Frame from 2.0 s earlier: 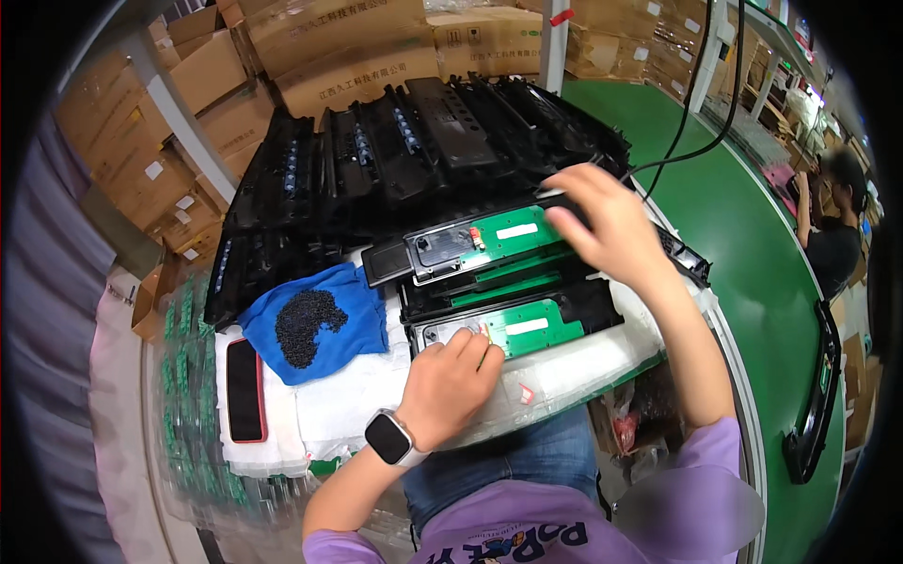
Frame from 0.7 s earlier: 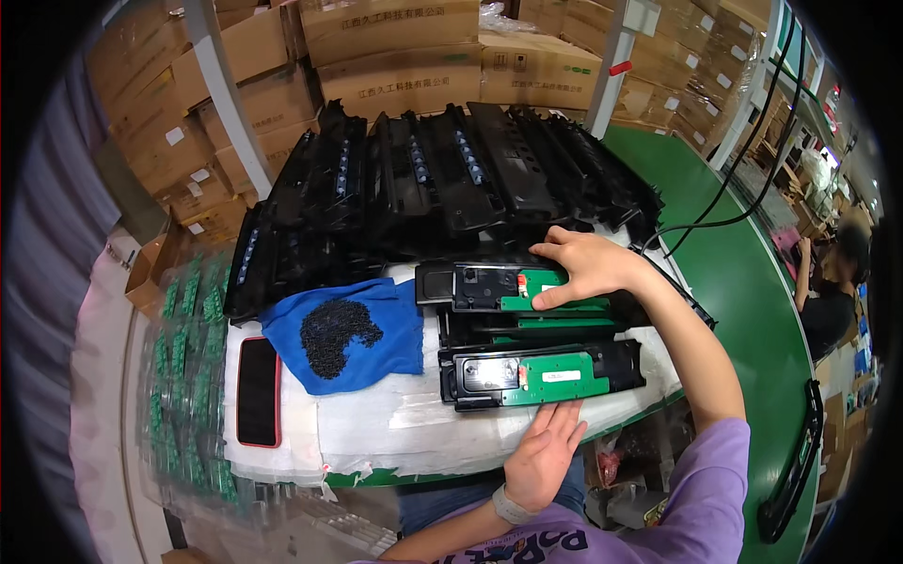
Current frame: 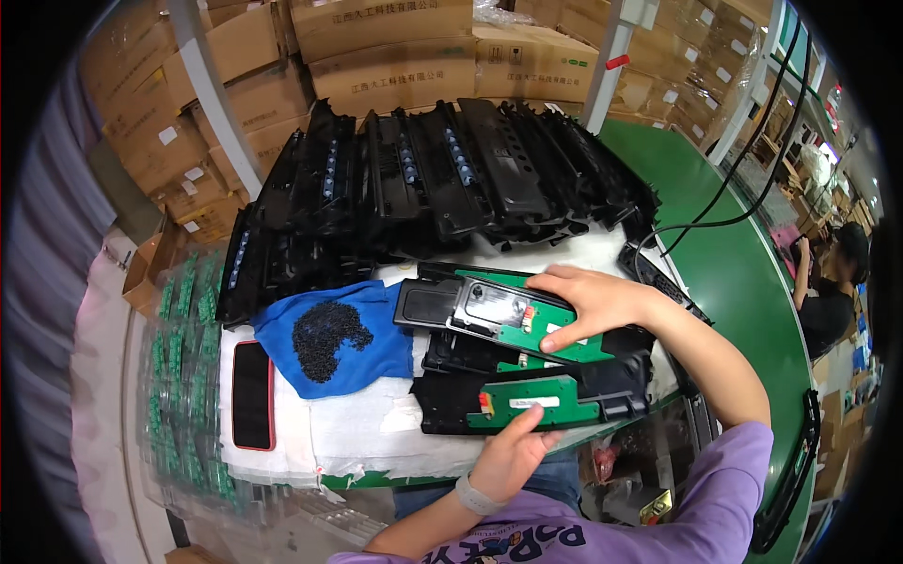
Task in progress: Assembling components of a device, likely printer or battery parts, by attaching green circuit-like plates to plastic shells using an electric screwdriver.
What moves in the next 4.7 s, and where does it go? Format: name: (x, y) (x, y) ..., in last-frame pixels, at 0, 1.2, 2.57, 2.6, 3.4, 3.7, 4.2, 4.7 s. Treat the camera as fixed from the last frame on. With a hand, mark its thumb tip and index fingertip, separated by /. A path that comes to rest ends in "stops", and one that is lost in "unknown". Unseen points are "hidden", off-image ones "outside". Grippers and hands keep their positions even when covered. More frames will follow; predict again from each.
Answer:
black shell with fitted green board: (519, 319) (587, 397) (790, 419) stops
black shell with fitted green board: (529, 400) (516, 459) (776, 380) stops
left hand: (540, 410)/(551, 384) (520, 415)/(542, 410) (752, 357)/(748, 346) (742, 370)/(740, 358) (462, 386)/(463, 377) (471, 407)/(472, 401) (477, 411)/(475, 407) (480, 412)/(477, 409)
right hand: (552, 348)/(537, 287) (624, 442)/(612, 371) unknown

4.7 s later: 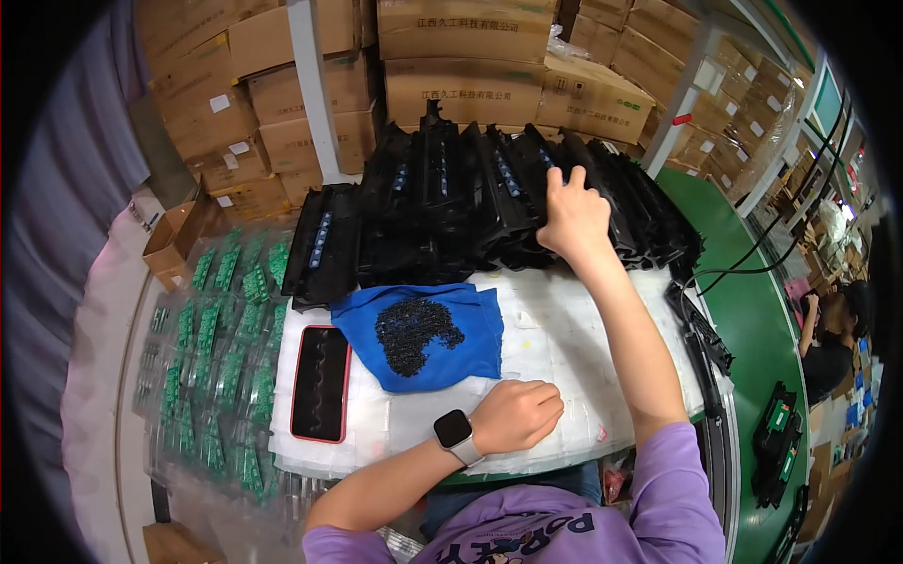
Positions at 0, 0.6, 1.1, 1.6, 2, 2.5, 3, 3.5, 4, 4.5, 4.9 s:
black plastic shell: (547, 176) (566, 154) (569, 348) (570, 401) (567, 381) (563, 378) (561, 376) (564, 379) (566, 349) stops
black plastic shell: hidden hidden hidden hidden hidden hidden hidden hidden (591, 345) (644, 410) (585, 424)
black plastic shell: (325, 244) (325, 244) (325, 244) (325, 244) (325, 244) (323, 228) (310, 233) (287, 241) (546, 411) (585, 416) (507, 374)
left hand: (554, 414)/(553, 411) (547, 406)/(551, 399) (479, 331)/(468, 308) (459, 323)/(453, 308) (349, 254)/(331, 244) (355, 254)/(302, 230) (330, 229)/(300, 244) (303, 273)/(284, 264) (496, 465)/(503, 394) (530, 445)/(551, 390) (496, 459)/(481, 373)
right hand: (559, 230)/(562, 181) (610, 241)/(628, 206) (636, 374)/(637, 352) (623, 416)/(622, 381) (608, 399)/(619, 358) (605, 397)/(616, 357) (605, 395)/(615, 356) (605, 397)/(618, 357) (622, 398)/(636, 340) (638, 436)/(636, 396) (634, 435)/(641, 418)

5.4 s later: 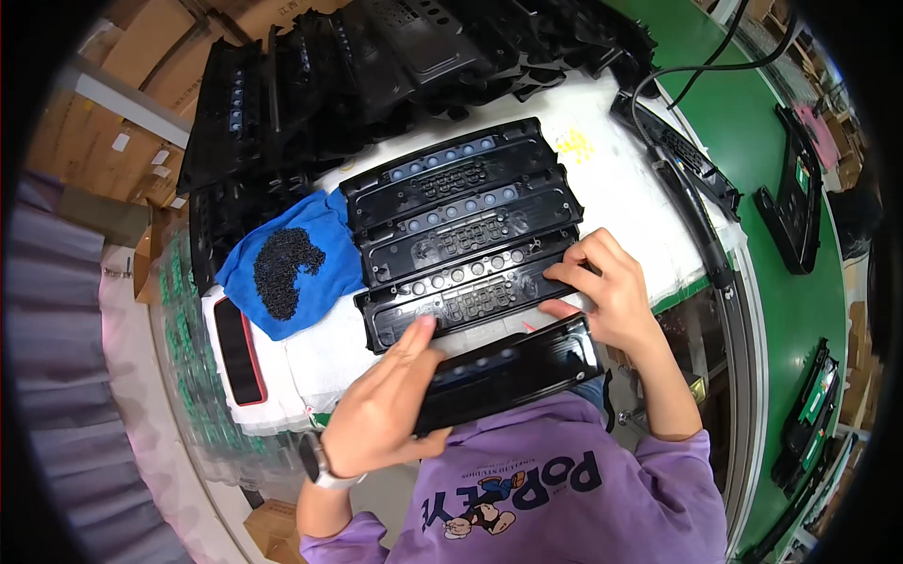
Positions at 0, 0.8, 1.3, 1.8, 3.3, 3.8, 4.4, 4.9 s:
black plastic shell: (501, 375) (494, 347) (477, 352) stops
rubber button strip: hidden hidden hidden hidden (202, 251) (343, 326) (464, 266) (464, 267)
left hand: (441, 419)/(437, 351) (352, 326)/(331, 288) (228, 205)/(223, 196) (238, 198)/(233, 198) (185, 252)/(177, 253) (317, 351)/(296, 347) (424, 310)/(432, 295) (426, 311)/(431, 289)
right hand: (557, 305)/(562, 275) (547, 370)/(545, 312) (530, 339)/(519, 304) (505, 335)/(487, 309) (446, 370)/(419, 349) (377, 341)/(333, 297) (521, 270)/(510, 254) (525, 271)/(520, 254)

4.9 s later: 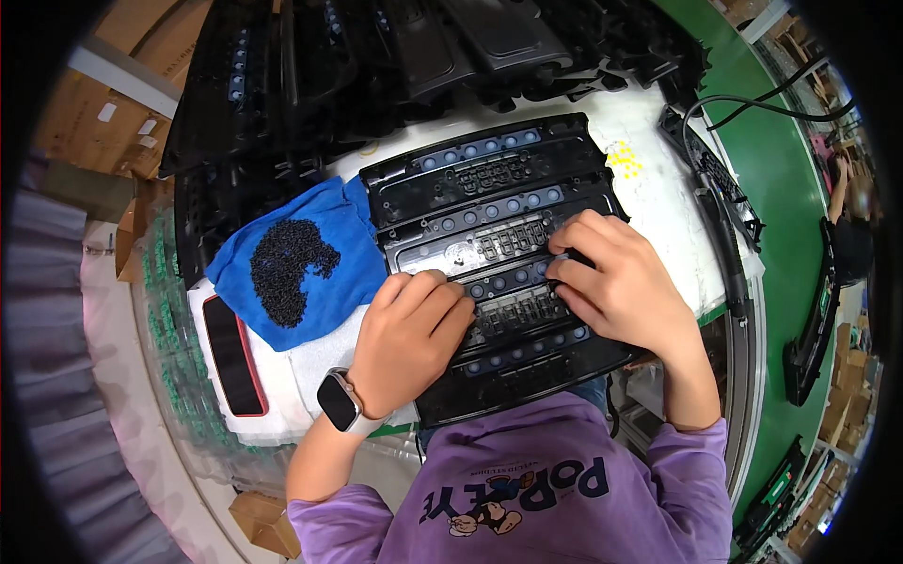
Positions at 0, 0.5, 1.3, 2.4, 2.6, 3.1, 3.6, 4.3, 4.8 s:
clear plastic tray: hidden hidden (214, 445) (206, 501) stops
green circuit board: hidden hidden hidden (221, 298) (215, 308) (212, 297) (175, 299) (178, 362) (150, 369)
left hand: (459, 325)/(469, 302) (444, 327)/(441, 298) (221, 405)/(218, 411) (207, 305)/(194, 315) (195, 303)/(190, 316) (223, 304)/(201, 310) (186, 311)/(168, 303) (191, 374)/(172, 372) (164, 371)/(157, 381)
right hand: (573, 290)/(571, 272) (560, 288)/(549, 268) (418, 488)/(390, 484) (379, 433)/(356, 438) (377, 442)/(350, 442) (342, 451)/(318, 445) (337, 449)/(322, 449) (343, 450)/(325, 446) (339, 454)/(332, 449)

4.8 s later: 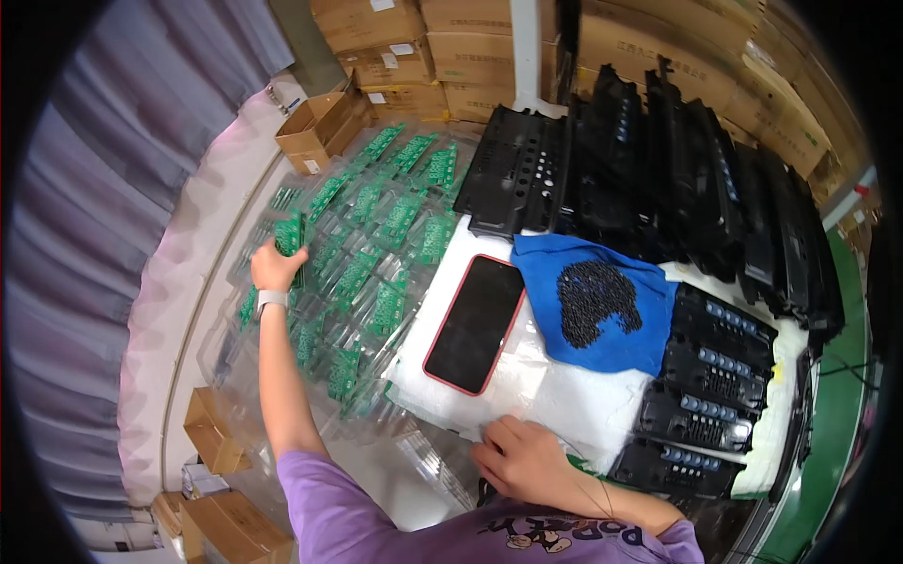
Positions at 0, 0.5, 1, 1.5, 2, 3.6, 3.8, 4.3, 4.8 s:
green circuit board: hidden (633, 426) (733, 454) (748, 416) (734, 319) stops
green circuit board: hidden hidden (712, 437) (700, 391) (675, 347) (709, 408) (719, 432) (721, 377) (718, 368)
green circuit board: hidden hidden (712, 438) (704, 372) (671, 315) (701, 397) (706, 401) (683, 336) (683, 339)
green circuit board: (289, 237) (614, 402) (712, 435) (703, 358) (670, 310) (696, 385) (700, 386) (674, 310) (676, 307)
left hand: (303, 252)/(284, 252) (626, 447)/(632, 388) (724, 454)/(720, 446) (719, 370)/(713, 370) (692, 325)/(682, 324) (710, 417)/(706, 396) (718, 403)/(712, 384) (702, 329)/(690, 323) (704, 336)/(688, 322)
right hand: (489, 465)/(491, 458) (635, 478)/(634, 478) (731, 476)/(739, 462) (752, 427)/(762, 413) (736, 356)/(741, 348) (728, 414)/(731, 403) (731, 430)/(736, 411) (740, 402)/(744, 390) (730, 406)/(732, 391)

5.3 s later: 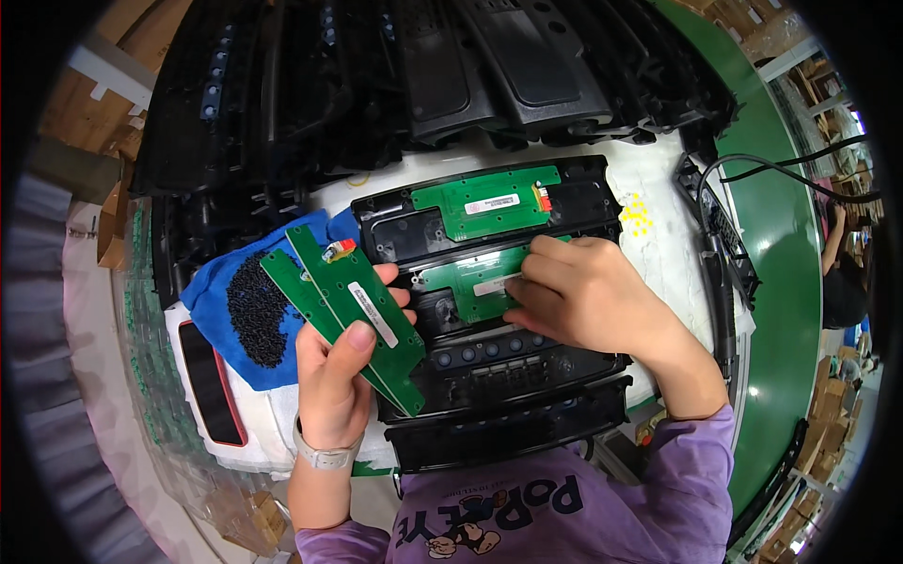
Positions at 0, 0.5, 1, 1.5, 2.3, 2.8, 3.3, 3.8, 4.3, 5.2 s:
green circuit board: (364, 310) (425, 385) (503, 399) (500, 358) stops
green circuit board: (301, 293) (375, 356) (369, 342) (384, 330) (427, 355) (478, 497) (514, 437) (512, 428) (519, 432) (519, 432)
left hand: (366, 325)/(380, 268) (394, 375)/(434, 340) (335, 303)/(412, 300) (358, 291)/(420, 291) (412, 324)/(440, 292) (489, 482)/(513, 437) (423, 450)/(409, 424) (466, 453)/(478, 436) (373, 403)/(371, 386) (245, 276)/(259, 272)
right hand: (531, 318)/(529, 292) (464, 357)/(431, 346) (572, 415)/(571, 400) (552, 386)/(532, 372) (532, 382)/(527, 371) (529, 488)/(509, 493) (551, 446)/(547, 446) (538, 450)/(534, 434) outside (589, 331)/(592, 276)

